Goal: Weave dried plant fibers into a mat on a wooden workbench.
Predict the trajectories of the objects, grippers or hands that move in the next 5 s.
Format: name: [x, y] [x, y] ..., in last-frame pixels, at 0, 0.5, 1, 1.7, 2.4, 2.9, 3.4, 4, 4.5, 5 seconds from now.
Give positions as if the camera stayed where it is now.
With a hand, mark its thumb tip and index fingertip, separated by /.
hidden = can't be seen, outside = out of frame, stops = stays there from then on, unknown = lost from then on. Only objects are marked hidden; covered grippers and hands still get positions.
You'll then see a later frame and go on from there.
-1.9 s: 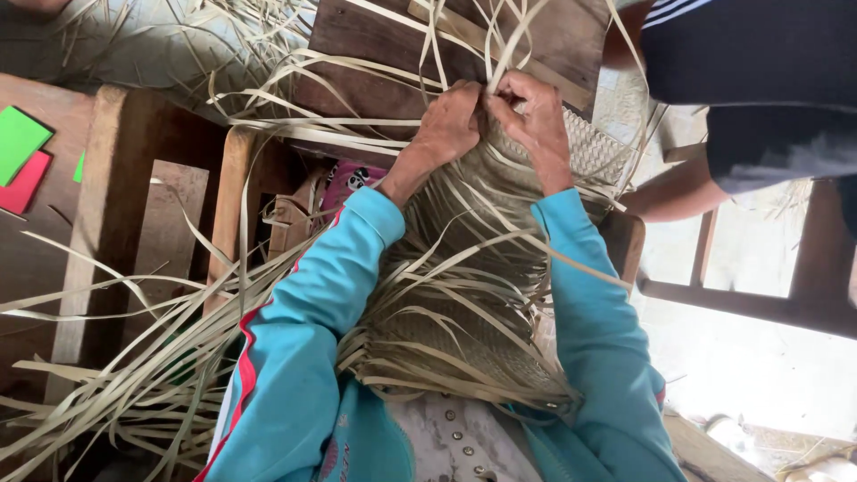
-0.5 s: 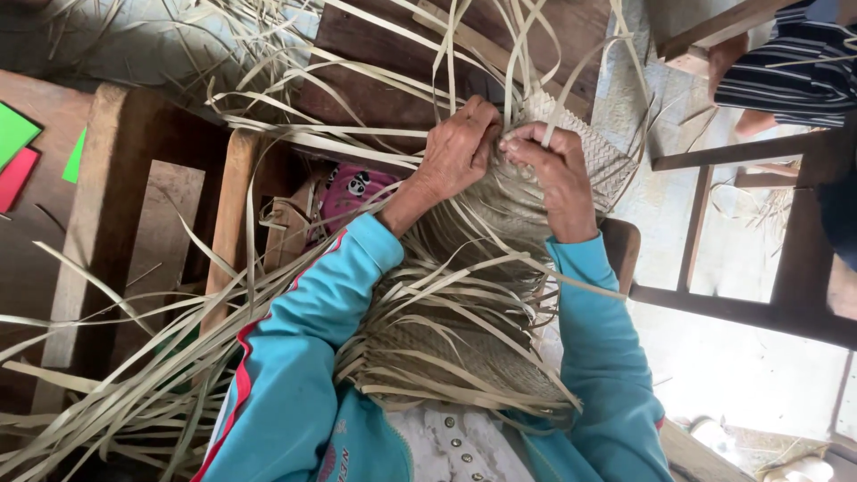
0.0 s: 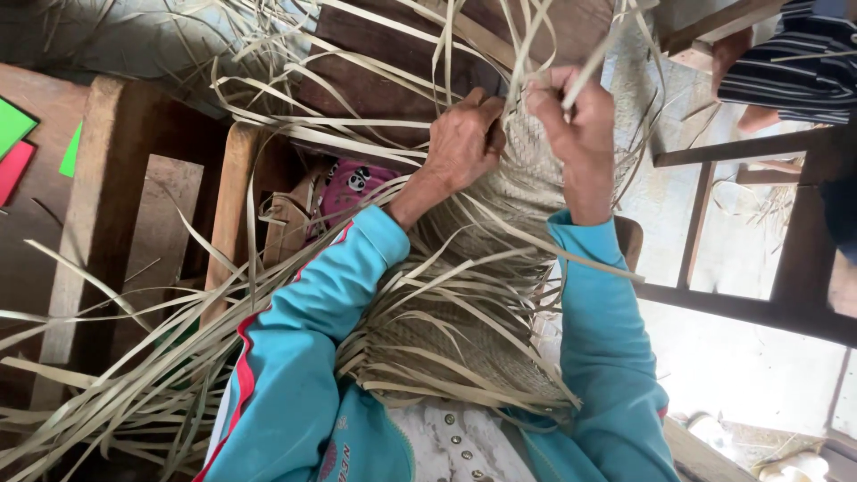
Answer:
left hand: [482, 135]/[494, 119] [495, 113]/[495, 112] [485, 128]/[499, 119] [497, 121]/[499, 115] [503, 114]/[500, 115] [504, 110]/[479, 124] [503, 110]/[499, 110] [500, 111]/[496, 112] [508, 90]/[488, 106] [481, 113]/[476, 114]
right hand: [528, 97]/[530, 87] [520, 144]/[513, 146] [529, 133]/[522, 129] [520, 109]/[521, 97] [583, 135]/[588, 121] [788, 71]/[841, 63] [526, 109]/[519, 102] [516, 115]/[516, 94] [572, 132]/[575, 121] [584, 151]/[581, 136]

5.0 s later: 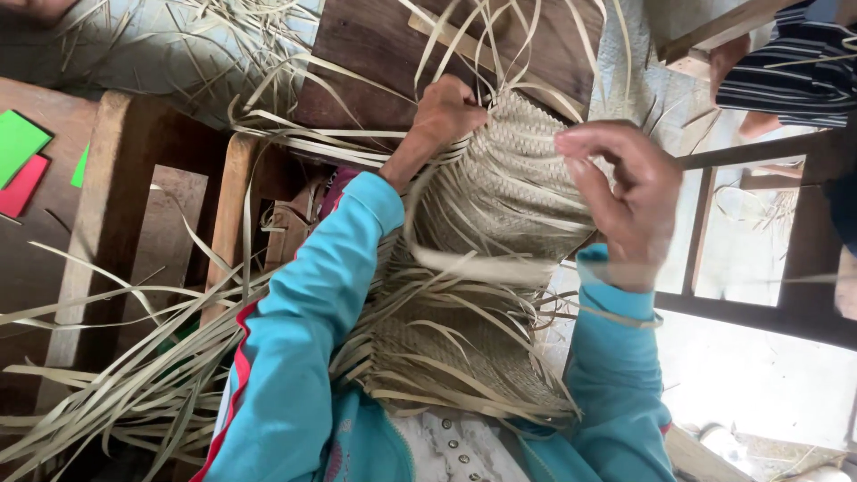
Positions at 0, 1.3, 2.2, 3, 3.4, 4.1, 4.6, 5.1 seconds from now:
partly woven straw mat: [485, 254] [479, 262] [479, 260] [491, 248] [501, 241] [510, 241] [507, 238] [503, 239]
left hand: [476, 122]/[471, 123] [471, 134]/[483, 125] [494, 115]/[483, 122] [489, 138]/[485, 122] [492, 123]/[487, 116] [491, 112]/[487, 114] [505, 119]/[496, 116] [497, 118]/[488, 114]
right hand: [570, 153]/[565, 138] [510, 112]/[511, 110] [507, 143]/[502, 140] [523, 80]/[521, 89] [508, 102]/[511, 80] [537, 107]/[534, 120] [537, 102]/[529, 110] [519, 89]/[513, 79]

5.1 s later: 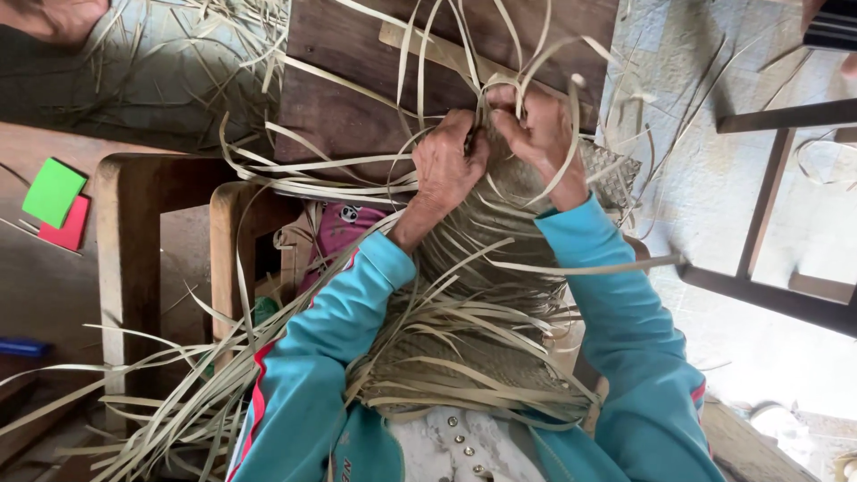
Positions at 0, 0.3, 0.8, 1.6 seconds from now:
left hand: [477, 139]/[468, 136] [476, 131]/[470, 130] [482, 126]/[472, 128] [489, 127]/[483, 122]
right hand: [497, 110]/[490, 97] [498, 114]/[495, 105] [522, 117]/[540, 109] [531, 100]/[539, 113]

